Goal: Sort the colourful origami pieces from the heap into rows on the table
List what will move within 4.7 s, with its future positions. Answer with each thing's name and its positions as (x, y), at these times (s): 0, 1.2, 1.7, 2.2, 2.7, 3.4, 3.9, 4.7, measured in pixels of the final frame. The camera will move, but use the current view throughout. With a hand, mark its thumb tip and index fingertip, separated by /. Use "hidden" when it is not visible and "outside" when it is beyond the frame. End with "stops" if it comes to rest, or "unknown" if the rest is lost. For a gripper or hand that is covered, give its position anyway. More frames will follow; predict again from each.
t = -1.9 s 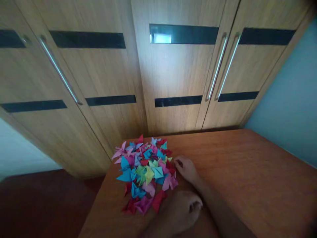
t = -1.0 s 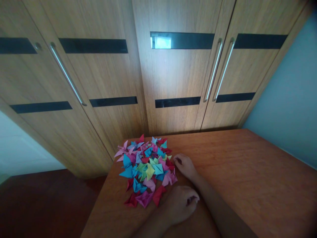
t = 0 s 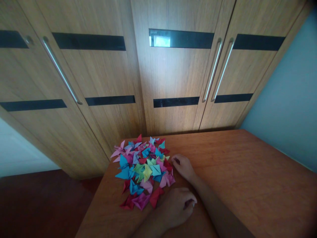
pink origami crane: (170, 179) (170, 179) (172, 179) (172, 178) (173, 177) (179, 135) (177, 137) (180, 138)
left hand: (191, 203)/(198, 207) (172, 183)/(175, 180) (169, 190)/(175, 184) (170, 187)/(174, 186) (173, 185)/(175, 186) (180, 136)/(180, 137) (179, 141)/(177, 138) (180, 141)/(178, 137)
right hand: (174, 160)/(171, 162) (177, 162)/(174, 164) (177, 162)/(174, 164) (177, 162)/(174, 165) (177, 162)/(174, 165) (181, 158)/(178, 158) stops

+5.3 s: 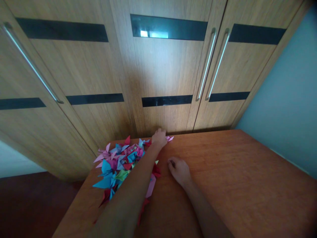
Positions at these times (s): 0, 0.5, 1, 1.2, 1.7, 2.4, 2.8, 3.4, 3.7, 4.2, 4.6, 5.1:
red origami crane: (144, 206) (144, 206) (144, 206) (144, 206) (144, 206) (144, 206) (144, 206) (144, 206) (144, 206) (146, 203) (141, 194) (152, 176)
left hand: (167, 137)/(166, 135) (168, 140)/(168, 140) (169, 140)/(169, 140) (169, 140)/(169, 140) (170, 141)/(169, 139) (172, 139)/(171, 139) (173, 139)/(171, 139) (133, 221)/(142, 203) (135, 216)/(143, 199) (136, 219)/(144, 201) (134, 204)/(135, 190) (148, 173)/(148, 175)
right hand: (171, 163)/(168, 164) (171, 163)/(168, 164) (171, 163)/(168, 163) (171, 163)/(168, 163) (171, 163)/(168, 163) (171, 163)/(168, 163) (171, 163)/(167, 164) (156, 182)/(153, 172) (158, 178)/(153, 170) (159, 178)/(154, 167) (161, 173)/(157, 170) (162, 169)/(158, 167)

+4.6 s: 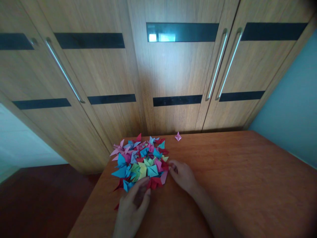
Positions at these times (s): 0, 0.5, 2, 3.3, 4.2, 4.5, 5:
red origami crane: (155, 183) (165, 168) (184, 141) (188, 137) stops
left hand: (148, 191)/(149, 180) (160, 165)/(160, 168) (180, 142)/(182, 143) (186, 134)/(187, 135) (142, 190)/(146, 181) (149, 179)/(152, 167) (150, 171)/(151, 158)
right hand: (171, 168)/(167, 165) (173, 162)/(169, 161) (188, 152)/(186, 152) (184, 157)/(180, 155) (170, 174)/(165, 166) (169, 170)/(165, 167) (170, 170)/(166, 165)

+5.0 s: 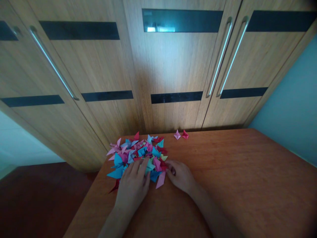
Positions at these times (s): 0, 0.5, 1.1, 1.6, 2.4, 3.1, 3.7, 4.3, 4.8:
light turquoise origami crane: (150, 166) (160, 157) (170, 160) (178, 161) (195, 136) (195, 134) (195, 134) (193, 134) (193, 134)
left hand: (147, 172)/(149, 158) (158, 160)/(159, 154) (163, 165)/(163, 158) (172, 165)/(175, 165) (195, 136)/(196, 136) (194, 135)/(195, 135) (196, 135)/(197, 135) (173, 149)/(173, 147) (153, 171)/(154, 163)
right hand: (169, 170)/(164, 165) (174, 160)/(170, 157) (178, 155)/(175, 160) (181, 154)/(180, 158) (184, 156)/(181, 157) (185, 156)/(182, 157) (184, 157)/(182, 158) (180, 158)/(179, 161) (178, 161)/(176, 164)

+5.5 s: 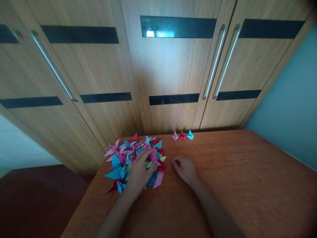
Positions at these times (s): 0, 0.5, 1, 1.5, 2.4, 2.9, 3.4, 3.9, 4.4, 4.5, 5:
magenta origami crane: (154, 157) (163, 157) (172, 159) (202, 132) (197, 134) stops
yellow origami crane: (137, 171) (137, 171) (137, 171) (137, 171) (137, 171) (137, 171) (137, 171) (137, 171) (151, 155) (167, 157) (177, 161)
left hand: (155, 161)/(156, 151) (164, 161)/(158, 151) (170, 162)/(171, 160) (187, 175)/(190, 175) (188, 178)/(193, 179) (187, 177)/(192, 177) (134, 165)/(143, 160) (133, 166)/(138, 165) (145, 158)/(146, 156) (161, 161)/(162, 160) (170, 163)/(173, 162)
right hand: (175, 162)/(173, 164) (169, 161)/(167, 157) (179, 158)/(178, 158) (204, 134)/(206, 135) (198, 137)/(201, 139) (203, 141)/(203, 144) (190, 150)/(191, 155) (189, 150)/(190, 155) (189, 150)/(190, 155) (189, 149)/(189, 154) (182, 161)/(179, 159)

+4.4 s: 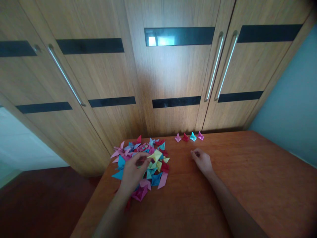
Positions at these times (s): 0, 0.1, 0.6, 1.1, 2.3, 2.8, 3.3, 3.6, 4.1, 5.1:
yellow origami crane: (156, 156) (171, 158) (180, 162) (178, 160) (211, 138) (208, 135) stops
left hand: (150, 159)/(151, 157) (165, 161)/(166, 160) (174, 163)/(176, 163) (174, 163)/(175, 160) (189, 175)/(192, 179) (190, 176)/(194, 181) (190, 176)/(194, 181) (191, 177)/(194, 181) (190, 177)/(194, 181) (155, 151)/(155, 150)
right hand: (192, 151)/(193, 157) (192, 150)/(192, 155) (185, 161)/(183, 160) (184, 161)/(182, 159) (214, 140)/(215, 141) (209, 138)/(212, 139) (209, 138)/(213, 140) (208, 138)/(212, 140) (209, 138)/(213, 139) (198, 150)/(197, 152)

